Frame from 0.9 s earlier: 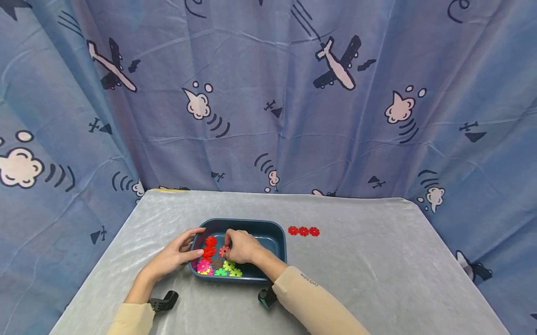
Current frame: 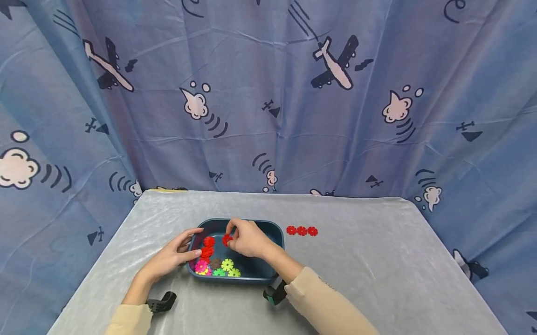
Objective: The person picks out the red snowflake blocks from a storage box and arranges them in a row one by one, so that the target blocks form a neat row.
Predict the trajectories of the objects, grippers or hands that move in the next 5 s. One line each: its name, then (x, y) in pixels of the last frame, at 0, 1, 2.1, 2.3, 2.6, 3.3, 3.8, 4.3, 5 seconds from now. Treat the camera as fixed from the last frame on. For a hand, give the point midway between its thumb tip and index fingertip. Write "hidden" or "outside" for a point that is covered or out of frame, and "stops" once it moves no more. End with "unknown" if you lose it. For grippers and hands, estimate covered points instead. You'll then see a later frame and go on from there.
red snowflake block: (227, 240) (273, 220) (320, 226) (323, 230) stops
right hand: (237, 239) (283, 220) (331, 225) (332, 228) (334, 230) (332, 228) (312, 223) (284, 223) (245, 232)

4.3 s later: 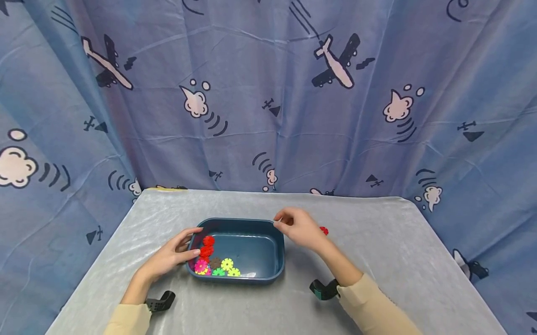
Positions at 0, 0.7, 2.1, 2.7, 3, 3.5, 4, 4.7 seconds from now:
red snowflake block: (206, 250) (206, 250) (206, 250) (210, 252) (215, 251) (220, 250) (224, 247) (247, 237)
right hand: (284, 223) (245, 232) (214, 250) (218, 254) (225, 252) (233, 248) (236, 244) (260, 235)

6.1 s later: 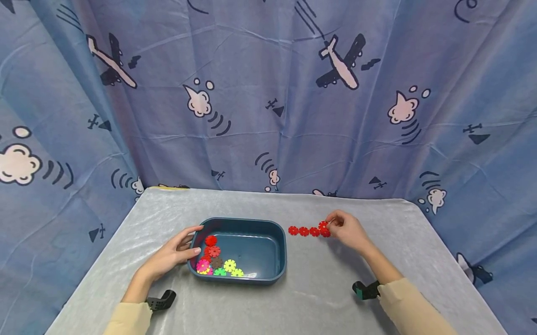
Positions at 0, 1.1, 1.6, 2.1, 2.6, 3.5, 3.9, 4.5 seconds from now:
red snowflake block: (324, 225) (336, 233) stops
right hand: (337, 225) (349, 230) (339, 220) (312, 216) (284, 220) (239, 233) (230, 239) (225, 247)

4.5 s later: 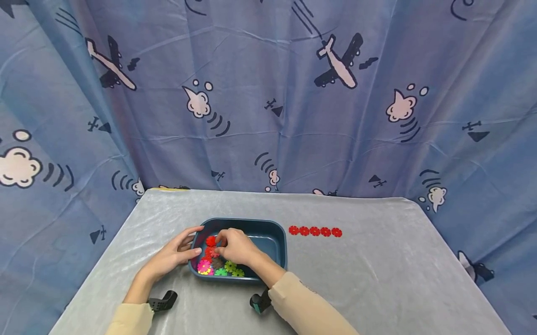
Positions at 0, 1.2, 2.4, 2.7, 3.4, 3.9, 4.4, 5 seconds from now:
red snowflake block: (215, 252) (214, 250) (217, 248) (217, 247) (236, 239) (268, 229) (291, 226) (325, 224)
right hand: (225, 247) (226, 249) (231, 246) (230, 244) (250, 236) (281, 227) (305, 225) (338, 222)

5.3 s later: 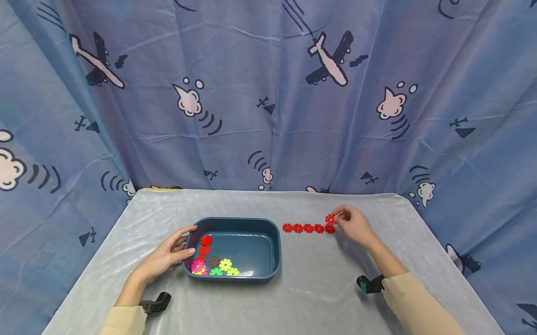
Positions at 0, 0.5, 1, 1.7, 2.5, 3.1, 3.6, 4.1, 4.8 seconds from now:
red snowflake block: (330, 220) (341, 228) stops
right hand: (342, 216) (353, 225) (353, 227) (332, 213) (281, 217) (249, 227) (232, 234) (219, 242) (213, 252)

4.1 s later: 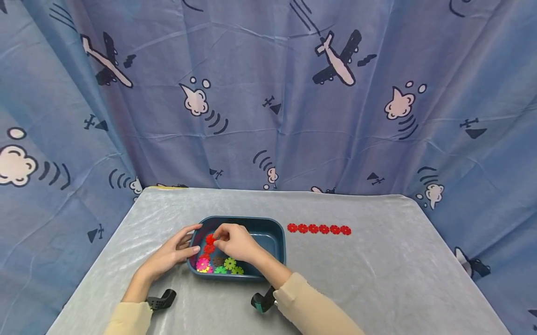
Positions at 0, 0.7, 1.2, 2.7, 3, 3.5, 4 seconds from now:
right hand: (224, 241) (218, 250) (216, 256) (217, 258) (219, 256) stops

